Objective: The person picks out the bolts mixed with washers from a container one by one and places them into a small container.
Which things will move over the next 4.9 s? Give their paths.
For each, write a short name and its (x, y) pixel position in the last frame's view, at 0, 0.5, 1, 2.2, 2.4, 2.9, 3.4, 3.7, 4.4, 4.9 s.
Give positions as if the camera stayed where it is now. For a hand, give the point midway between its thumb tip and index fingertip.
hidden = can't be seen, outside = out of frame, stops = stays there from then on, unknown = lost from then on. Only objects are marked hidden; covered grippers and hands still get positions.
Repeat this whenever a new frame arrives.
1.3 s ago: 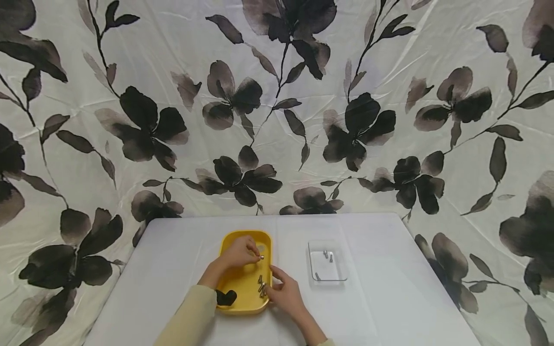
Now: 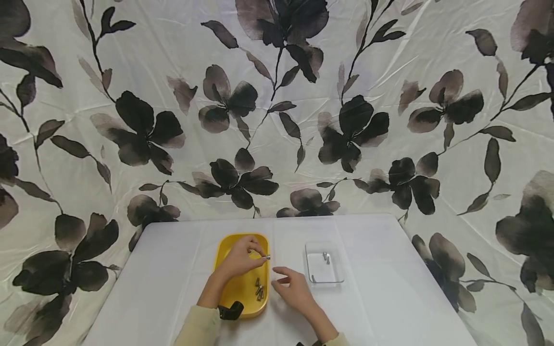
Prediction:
small silver bolt: (267, 257) (290, 251) (306, 250) (326, 250) (328, 250) (333, 251) (332, 259) (331, 265) (330, 278) (330, 278)
left hand: (259, 257) (280, 252) (297, 248) (315, 251) (317, 250) (322, 249) (320, 247) (313, 246) (280, 248) (259, 248)
right hand: (265, 272) (310, 253) (333, 250) (330, 261) (329, 262) (330, 262) (329, 261) (329, 262) (328, 260) (311, 251)

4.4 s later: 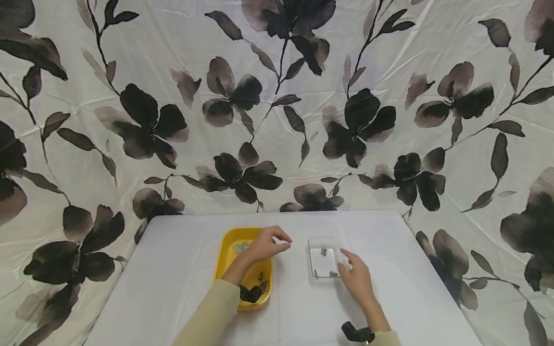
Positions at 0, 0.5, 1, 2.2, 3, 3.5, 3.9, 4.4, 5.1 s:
small silver bolt: hidden hidden hidden (260, 268) (261, 264) (261, 257) (260, 251) (261, 254) (273, 254)
left hand: (283, 243) (262, 243) (251, 248) (254, 269) (253, 263) (253, 257) (252, 251) (252, 253) (264, 253)
right hand: (331, 255) (315, 247) (266, 261) (260, 273) (260, 273) (259, 273) (260, 273) (259, 273) (284, 256)

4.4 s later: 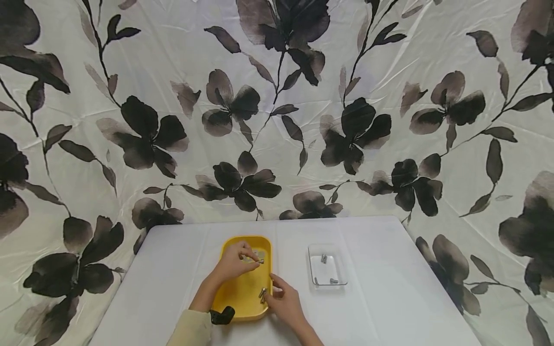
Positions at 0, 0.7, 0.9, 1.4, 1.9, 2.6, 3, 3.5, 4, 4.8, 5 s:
small silver bolt: (261, 261) (273, 261) (280, 261) (302, 262) (312, 263) (325, 258) (330, 254) (335, 257) (332, 270) hidden hidden
left hand: (252, 261) (264, 261) (271, 260) (292, 262) (304, 262) (314, 257) (319, 253) (324, 252) (318, 253) (289, 251) (275, 249)
right hand: (260, 281) (284, 264) (299, 255) (336, 252) (336, 260) (332, 264) (332, 263) (332, 264) (332, 265) (317, 254) (295, 254)

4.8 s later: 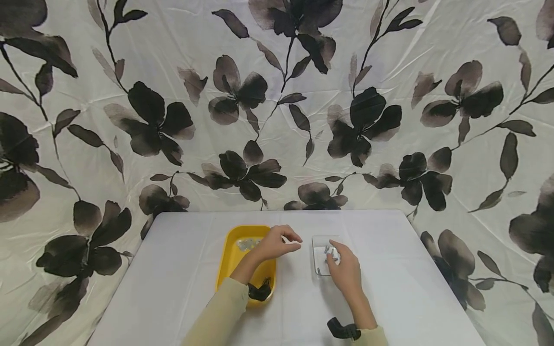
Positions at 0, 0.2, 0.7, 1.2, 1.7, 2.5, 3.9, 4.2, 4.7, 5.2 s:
small silver bolt: hidden hidden hidden hidden hidden (268, 270) (265, 257) (265, 255) (276, 247) (294, 239)
left hand: (293, 242) (279, 240) (259, 244) (258, 261) (262, 271) (260, 268) (256, 254) (256, 254) (266, 247) (283, 239)
right hand: (321, 246) (299, 246) (268, 263) (263, 270) (263, 271) (264, 271) (263, 272) (264, 272) (280, 262) (323, 243)

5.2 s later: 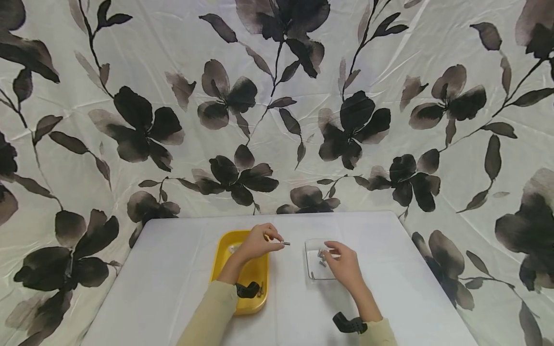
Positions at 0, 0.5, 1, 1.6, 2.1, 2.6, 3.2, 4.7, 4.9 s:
small silver bolt: (287, 243) (304, 247) (318, 251) (328, 248) (332, 248) (315, 274) stops
left hand: (276, 243) (292, 245) (307, 248) (316, 247) (320, 249) (318, 246) (297, 246) (253, 254) (253, 259)
right hand: (315, 246) (331, 252) (330, 259) (329, 261) (329, 263) (329, 261) (329, 261) (253, 280) (255, 278)

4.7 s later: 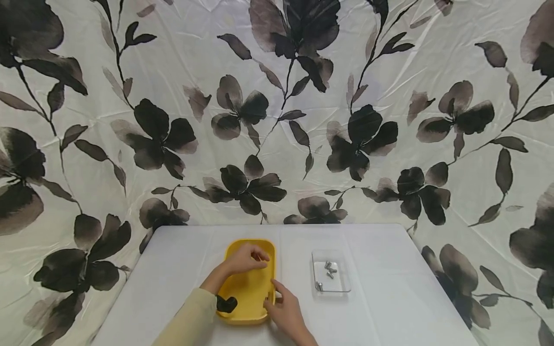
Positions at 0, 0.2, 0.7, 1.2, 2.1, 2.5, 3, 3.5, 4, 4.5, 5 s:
thin silver bolt: hidden hidden hidden hidden (262, 282) (261, 279) (262, 277) (264, 267) (267, 261) (282, 254) (306, 250)
left hand: (261, 262) (261, 267) (263, 283) (259, 295) (253, 282) (250, 279) (252, 276) (253, 267) (257, 261) (272, 254) (294, 249)
right hand: (260, 288) (262, 286) (262, 285) (263, 285) (263, 286) (262, 285) (263, 286) (263, 286) (265, 281) (300, 263) (336, 258)

